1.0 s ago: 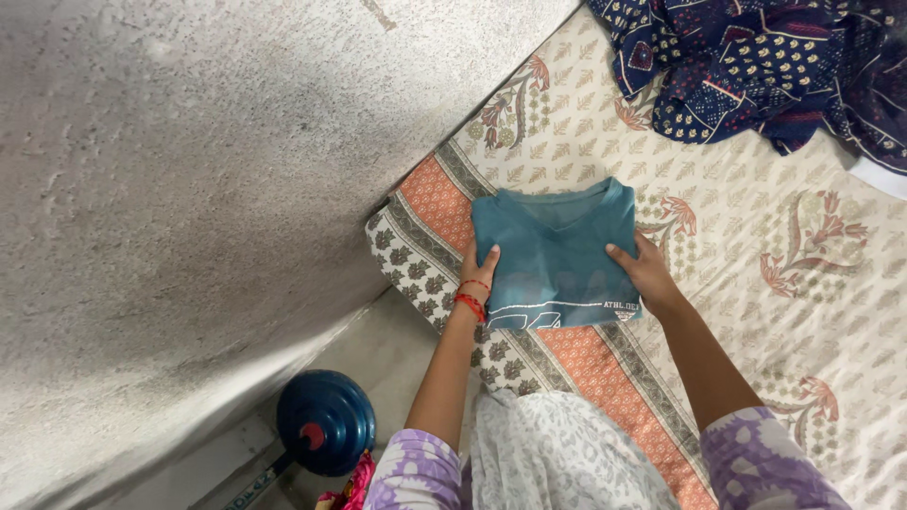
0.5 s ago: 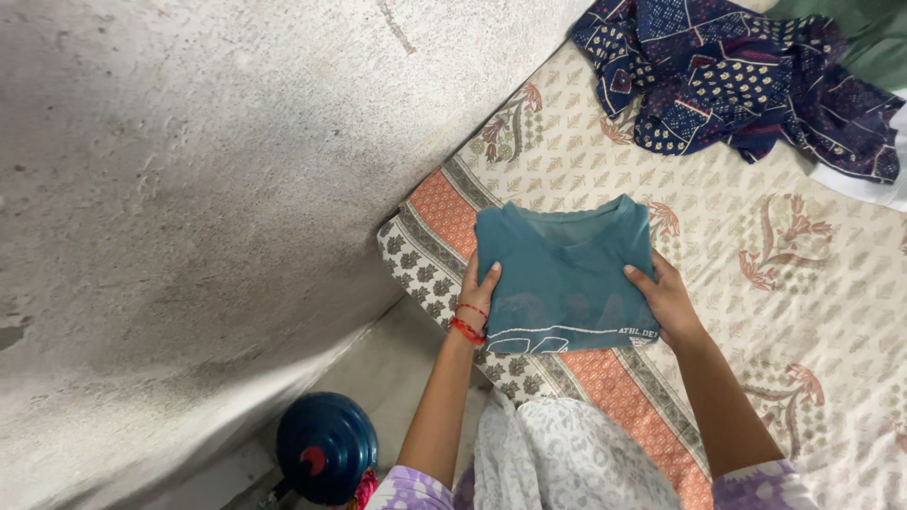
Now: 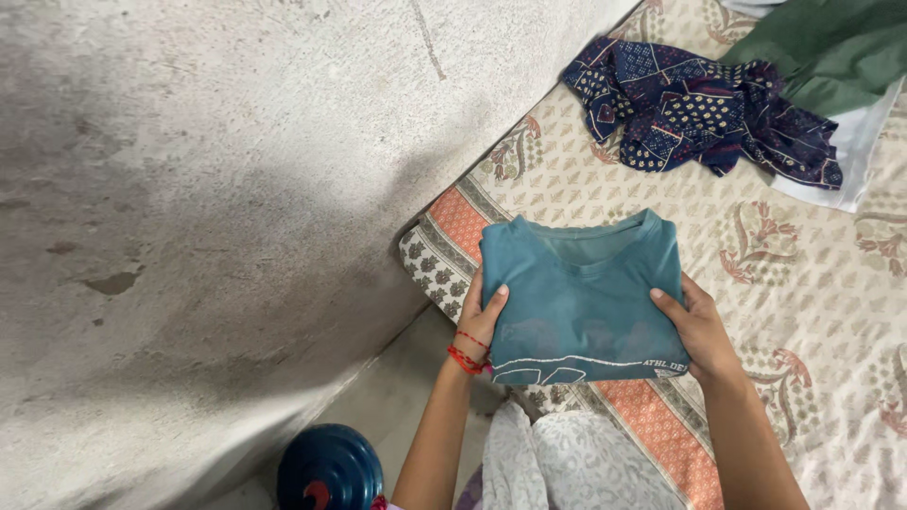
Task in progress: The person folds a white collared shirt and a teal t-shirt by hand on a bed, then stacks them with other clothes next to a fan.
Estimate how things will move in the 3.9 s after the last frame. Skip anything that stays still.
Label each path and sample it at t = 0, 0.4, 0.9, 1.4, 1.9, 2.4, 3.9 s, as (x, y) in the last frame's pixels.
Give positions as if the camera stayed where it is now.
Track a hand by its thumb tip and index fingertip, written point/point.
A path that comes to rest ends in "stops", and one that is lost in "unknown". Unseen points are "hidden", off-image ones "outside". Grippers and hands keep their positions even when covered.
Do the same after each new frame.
folded teal t-shirt: (584, 302) (609, 397) outside outside outside outside outside
left hand: (505, 288)/(493, 258) (501, 356)/(491, 297) outside outside outside outside outside
right hand: (654, 293)/(650, 275) (718, 379)/(707, 337) outside outside outside outside outside

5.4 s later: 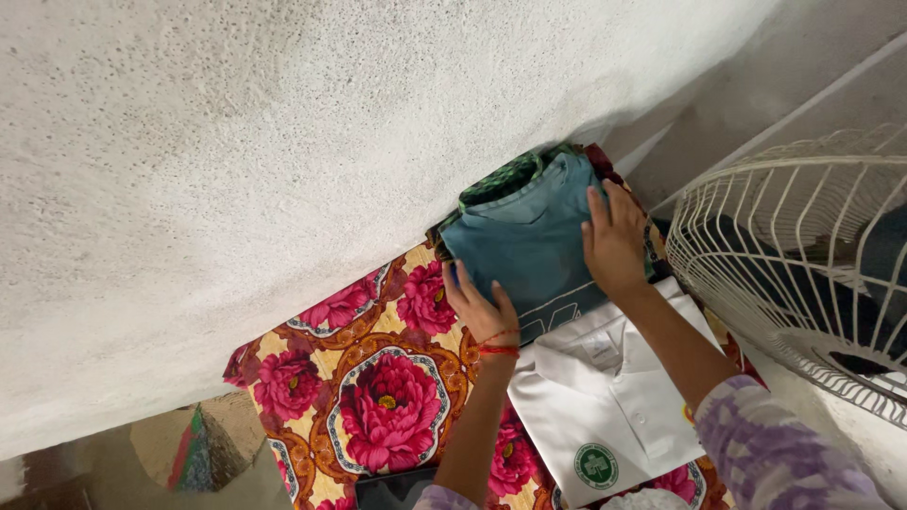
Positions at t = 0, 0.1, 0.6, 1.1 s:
left hand: (494, 284)/(457, 263) (529, 282)/(482, 255) (540, 289)/(493, 255) (594, 346)/(548, 300)
right hand: (589, 223)/(597, 190) (561, 240)/(571, 201) (566, 258)/(583, 216) (617, 319)/(640, 273)

